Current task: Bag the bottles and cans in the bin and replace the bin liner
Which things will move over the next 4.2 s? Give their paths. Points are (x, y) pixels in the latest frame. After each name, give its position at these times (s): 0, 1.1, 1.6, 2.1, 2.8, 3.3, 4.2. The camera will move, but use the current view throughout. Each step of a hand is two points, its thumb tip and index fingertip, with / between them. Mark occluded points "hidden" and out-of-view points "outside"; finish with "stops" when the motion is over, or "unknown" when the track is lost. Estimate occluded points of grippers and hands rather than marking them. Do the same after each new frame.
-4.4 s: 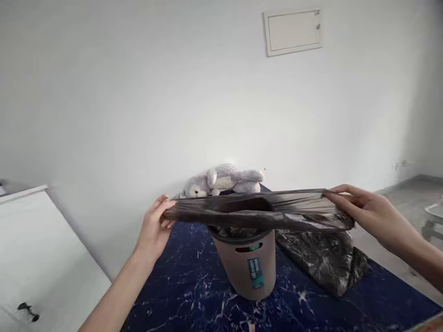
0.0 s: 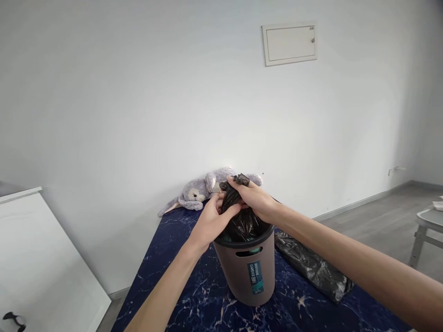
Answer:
black trash bag filled with bottles and cans: (244, 218) (241, 221) (247, 223) (248, 222) (248, 222) (243, 223) (238, 229)
left hand: (242, 201)/(239, 196) (226, 194)/(235, 207) (244, 206)/(246, 218) (245, 210)/(249, 221) (241, 205)/(240, 204) (238, 191)/(243, 201) (218, 201)/(215, 207)
right hand: (224, 177)/(231, 190) (225, 191)/(233, 204) (225, 187)/(235, 209) (240, 192)/(242, 214) (264, 203)/(244, 199) (260, 201)/(240, 199) (262, 229)/(275, 232)

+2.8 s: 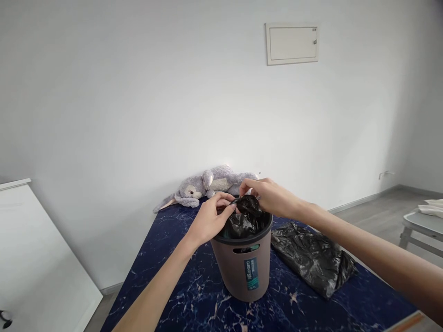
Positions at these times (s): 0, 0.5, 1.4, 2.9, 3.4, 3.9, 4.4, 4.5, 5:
black trash bag filled with bottles and cans: (245, 219) (240, 220) (235, 226) hidden hidden (278, 204) (282, 206) (281, 208) (279, 208)
left hand: (239, 202)/(238, 202) (237, 188)/(241, 199) (216, 198)/(213, 204) (197, 261)/(201, 269) (199, 259)/(203, 268) stops
right hand: (262, 202)/(242, 197) (258, 199)/(238, 197) (260, 227)/(272, 230) unknown

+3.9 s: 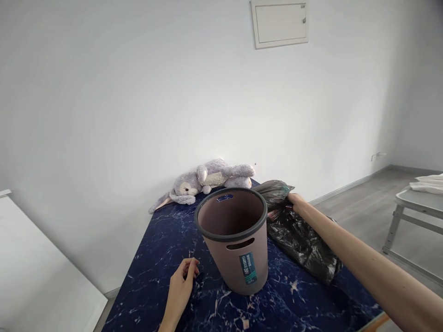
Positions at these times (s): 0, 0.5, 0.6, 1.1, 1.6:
empty black bin liner: (305, 244) (305, 244) (305, 244) (305, 244) (308, 254)
right hand: (281, 185)/(280, 185) (287, 185)/(285, 187) (286, 185)/(284, 187) (287, 201)/(291, 196) (314, 250)/(309, 234)

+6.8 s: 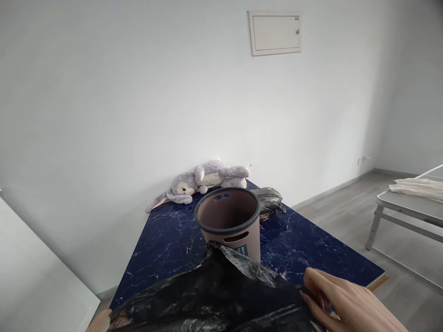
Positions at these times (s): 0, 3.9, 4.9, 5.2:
empty black bin liner: (215, 297) (306, 246) (259, 247) (262, 250)
right hand: (300, 292)/(316, 305) (283, 234)/(266, 235) (301, 243)/(289, 196) (287, 207)/(291, 216)

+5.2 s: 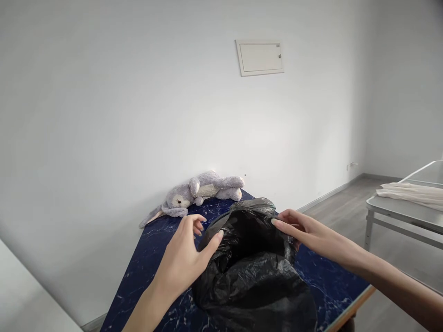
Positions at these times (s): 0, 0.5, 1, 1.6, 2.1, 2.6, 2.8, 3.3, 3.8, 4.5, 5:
black trash bag filled with bottles and cans: (260, 204) (260, 204) (260, 204) (260, 204) (260, 204) (260, 204) (260, 204) (260, 204) (260, 204) (237, 219) (217, 225)
empty black bin liner: (253, 266) (252, 255) (254, 260) (251, 262) (252, 265) (271, 260) (287, 237) (297, 218) stops
brown plastic waste bin: (257, 299) (257, 299) (257, 299) (257, 299) (257, 299) (270, 273) (284, 249) (294, 229) stops
left hand: (215, 231)/(205, 225) (205, 207)/(201, 222) (198, 231)/(201, 233) (221, 298)/(227, 306) unknown
right hand: (276, 221)/(281, 229) (272, 203)/(282, 216) (284, 216)/(284, 214) (298, 312)/(301, 326) (298, 298)/(290, 290) (269, 263)/(271, 259) (285, 238)/(285, 234) (294, 225)/(289, 210) (250, 236)/(243, 214) (245, 223)/(245, 204) (241, 233)/(237, 221)

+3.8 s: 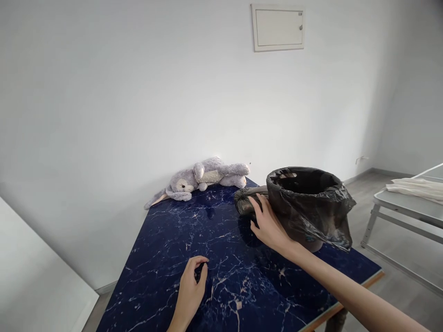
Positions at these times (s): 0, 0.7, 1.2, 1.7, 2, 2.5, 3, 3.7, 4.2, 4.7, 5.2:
black trash bag filled with bottles and cans: (250, 201) (242, 203) (222, 207) (222, 208) (222, 204) (228, 202) (229, 213) (224, 228) (224, 230) (216, 234) (210, 244)
left hand: (206, 263)/(209, 262) (206, 264)/(210, 264) (206, 265)/(209, 265) (207, 264)/(211, 264) (216, 232)/(221, 223) (216, 214)/(218, 217) (217, 195)/(217, 198) (206, 201)/(210, 198) (202, 200)/(193, 208) (186, 196)/(184, 198) (183, 197)/(181, 199)
right hand: (254, 220)/(248, 199) (249, 208)/(250, 190) (245, 216)/(241, 206) (238, 225)/(238, 215) (230, 225)/(233, 222) (235, 223)/(235, 222) (227, 214)/(228, 209) (228, 202)/(226, 206) (240, 204)/(239, 209) (240, 222)/(237, 215) (246, 273)/(241, 275)

